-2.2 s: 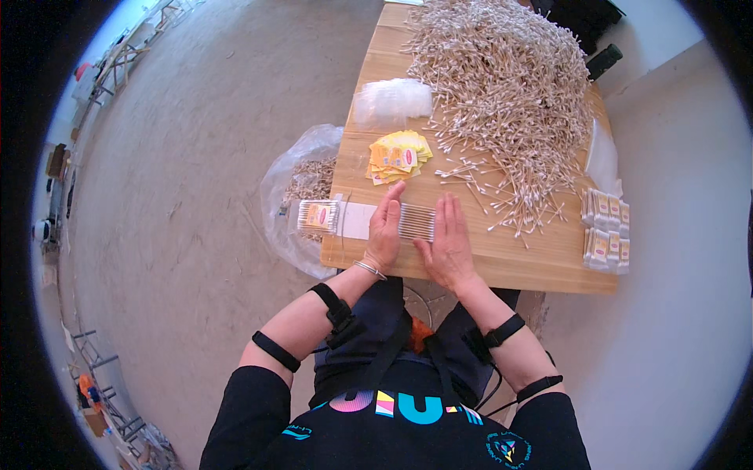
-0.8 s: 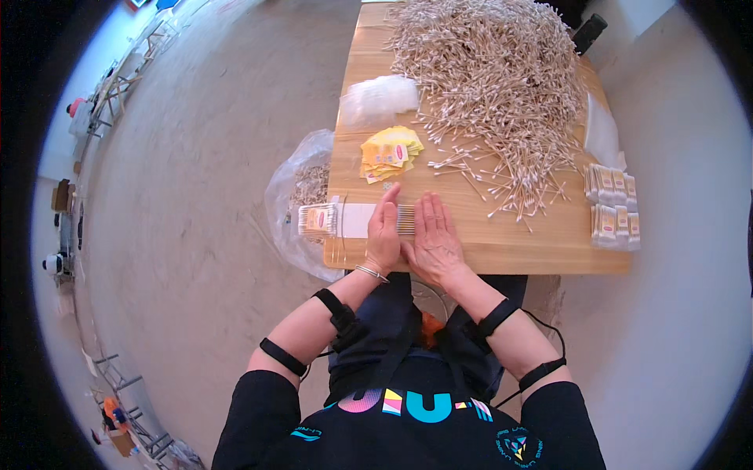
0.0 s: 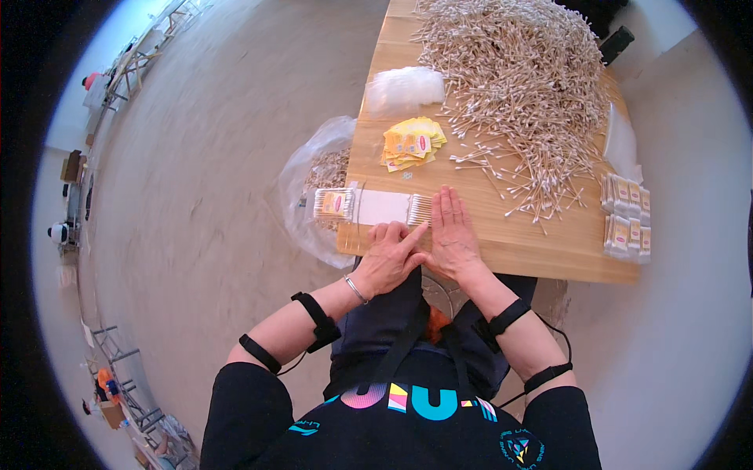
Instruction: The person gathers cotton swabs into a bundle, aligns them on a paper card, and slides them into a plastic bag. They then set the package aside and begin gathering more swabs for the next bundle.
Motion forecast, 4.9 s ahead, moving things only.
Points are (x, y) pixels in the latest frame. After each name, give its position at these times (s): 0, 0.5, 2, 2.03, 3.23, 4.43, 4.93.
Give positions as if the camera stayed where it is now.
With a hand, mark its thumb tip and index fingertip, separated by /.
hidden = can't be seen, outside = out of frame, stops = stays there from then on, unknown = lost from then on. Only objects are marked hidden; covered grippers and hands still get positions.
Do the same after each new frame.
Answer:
left hand: (424, 258)/(426, 225) (430, 260)/(431, 225) (428, 257)/(431, 216) (430, 259)/(433, 217) (431, 266)/(428, 222) (433, 247)/(426, 210) (422, 239)/(426, 207)

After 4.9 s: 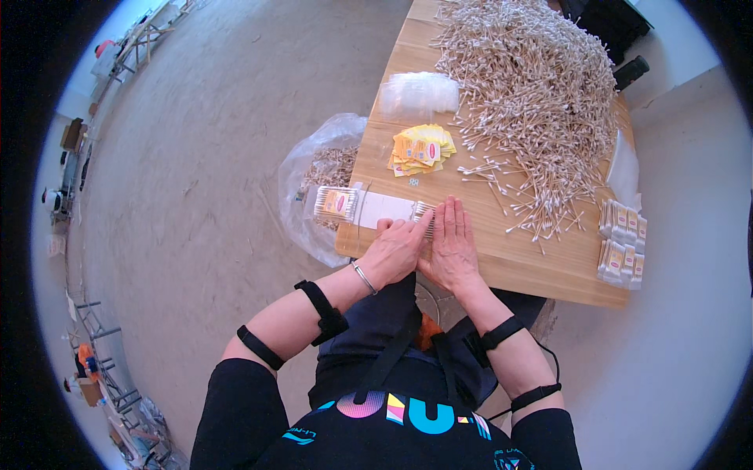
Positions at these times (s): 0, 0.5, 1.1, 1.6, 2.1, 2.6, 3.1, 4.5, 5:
bundle of cotton swabs: (425, 217) (425, 218) (430, 223) (420, 222) (392, 208) (389, 212) (384, 212) (366, 209) hidden
left hand: (421, 246)/(428, 215) (418, 241)/(427, 208) (421, 238)/(424, 209) (409, 208)/(410, 187) (376, 186)/(384, 171) (377, 187)/(388, 173) (370, 193)/(372, 173) (327, 180)/(341, 176) (334, 181)/(350, 175)
right hand: (418, 249)/(444, 204) (414, 253)/(443, 204) (415, 251)/(444, 206) (409, 244)/(439, 207) (382, 227)/(412, 191) (379, 234)/(407, 195) (374, 235)/(402, 194) (367, 199)/(394, 167) (345, 193)/(361, 169)

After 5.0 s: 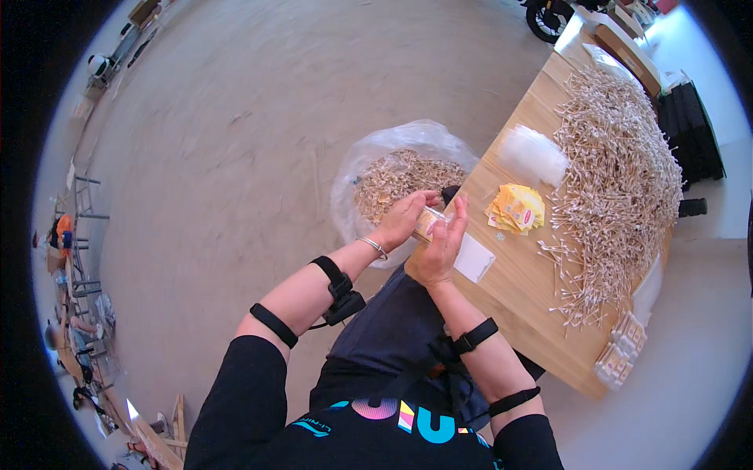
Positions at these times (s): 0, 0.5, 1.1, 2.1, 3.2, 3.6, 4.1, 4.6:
clear swab bag with yellow label: (431, 222) (424, 217) (411, 212) (412, 215) (420, 210) (420, 207) (396, 199) (453, 235)
left hand: (423, 195)/(435, 194) (415, 227)/(415, 236) (423, 209)/(424, 214) (419, 213)/(420, 214) (431, 205)/(430, 209) (427, 205)/(423, 211) (391, 177)/(392, 183) (450, 230)/(450, 231)
right hand: (441, 219)/(456, 199) (440, 221)/(450, 198) (429, 216)/(434, 195) (428, 215)/(436, 197) (433, 213)/(443, 195) (426, 213)/(444, 195) (426, 194)/(451, 180) (467, 233)/(469, 226)

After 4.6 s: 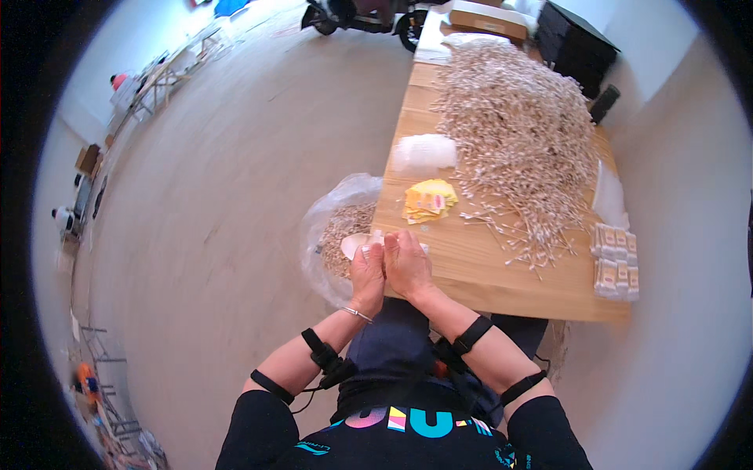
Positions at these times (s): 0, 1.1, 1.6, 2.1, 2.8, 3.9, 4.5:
clear swab bag with yellow label: (380, 242) (405, 263) (405, 262) (412, 265) (429, 260) stops
left hand: (379, 240)/(383, 243) (424, 279)/(431, 268) (422, 278)/(428, 267) (419, 281)/(426, 272) (434, 258)/(431, 254) (428, 270)/(426, 255) (426, 271)/(427, 259)
right hand: (388, 235)/(395, 232) (424, 267)/(417, 257) (423, 268)/(423, 263) (429, 263)/(431, 247) (437, 257)/(438, 261) (437, 271)/(436, 255) (437, 271)/(436, 261)

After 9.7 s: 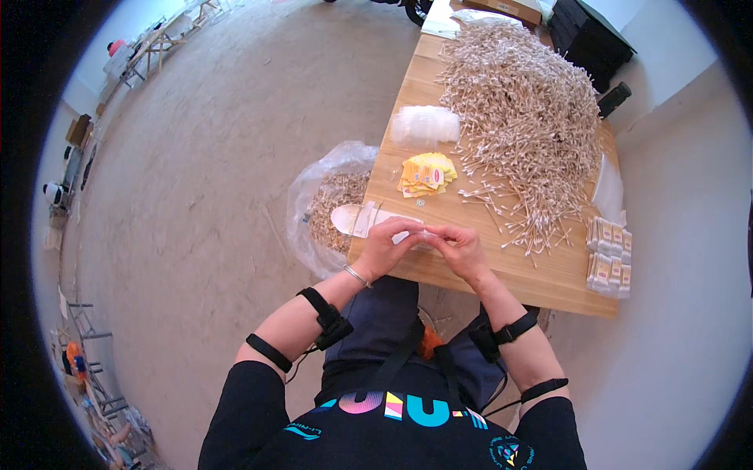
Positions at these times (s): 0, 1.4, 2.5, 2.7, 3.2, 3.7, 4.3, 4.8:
clear swab bag with yellow label: (414, 237) (417, 237) (443, 245) (444, 250) (445, 255) (444, 257) (444, 250) (443, 257)
left hand: (420, 236)/(420, 227) (418, 230)/(418, 224) (427, 234)/(428, 210) (446, 263)/(460, 241) (458, 275)/(467, 259) (456, 273)/(466, 254) (445, 264)/(456, 239) (445, 276)/(459, 250)
right hand: (428, 239)/(425, 228) (430, 230)/(433, 227) (446, 222)/(443, 230) (446, 221)/(441, 229) (437, 236)/(431, 239) (434, 235)/(424, 236) (439, 232)/(436, 241) (435, 236)/(432, 241)

